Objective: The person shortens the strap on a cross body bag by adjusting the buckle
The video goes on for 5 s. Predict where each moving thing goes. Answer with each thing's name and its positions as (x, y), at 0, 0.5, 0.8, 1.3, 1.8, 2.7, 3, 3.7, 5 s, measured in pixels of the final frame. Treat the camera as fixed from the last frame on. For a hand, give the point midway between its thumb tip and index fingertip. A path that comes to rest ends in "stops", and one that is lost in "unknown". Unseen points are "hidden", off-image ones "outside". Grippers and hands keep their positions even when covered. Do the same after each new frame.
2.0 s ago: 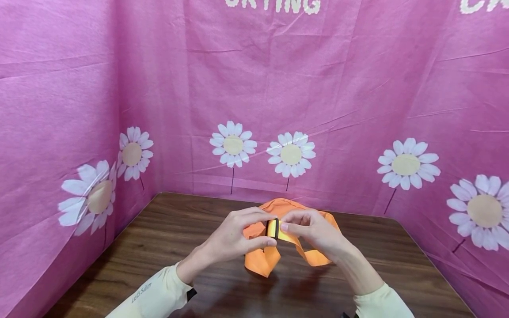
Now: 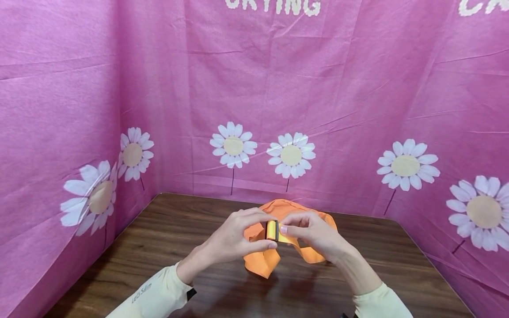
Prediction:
left hand: (282, 238) (279, 230) (280, 231) (281, 233) (280, 235) (283, 239) (280, 236) (275, 233) (241, 238)
right hand: (286, 235) (291, 233) (288, 230) (287, 231) (287, 232) (287, 231) (291, 230) (305, 219) (368, 191)

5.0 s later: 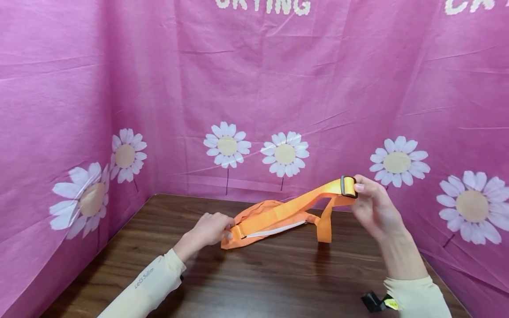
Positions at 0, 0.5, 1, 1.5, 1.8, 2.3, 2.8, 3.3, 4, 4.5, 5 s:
orange cross body bag: (270, 219) (268, 222) (264, 226) (268, 226) (267, 228) stops
left hand: (235, 237) (242, 225) (278, 234) (274, 231) (275, 234) (274, 235) (273, 231) (272, 231) (274, 236) (272, 233) (275, 238)
right hand: (359, 188) (318, 210) (284, 237) (286, 230) (283, 232) (284, 231) (288, 230) (284, 230) (281, 232) (290, 230) (285, 232)

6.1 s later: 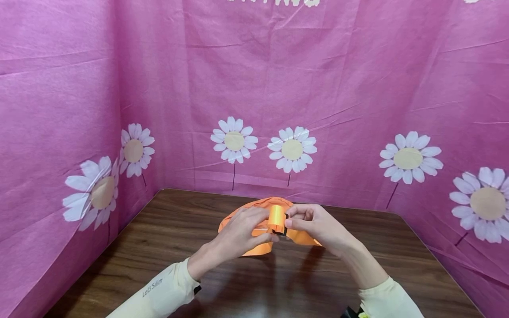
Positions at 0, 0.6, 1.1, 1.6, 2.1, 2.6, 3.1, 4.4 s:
left hand: (281, 237) (276, 230) (268, 224) (264, 219) (283, 227) (285, 231) (284, 228) (279, 228)
right hand: (290, 227) (302, 219) (309, 214) (308, 215) (289, 227) (289, 229) (296, 227) (294, 227)

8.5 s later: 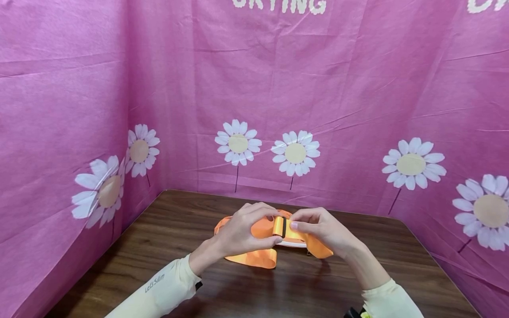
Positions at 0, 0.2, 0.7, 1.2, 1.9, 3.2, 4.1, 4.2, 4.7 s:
orange cross body bag: (273, 232) (272, 232) (272, 232) (272, 233) (272, 234) (273, 238) (275, 243) stops
right hand: (297, 229) (298, 228) (303, 228) (297, 231) (304, 230) (302, 233) (295, 228) (296, 227) (309, 218)

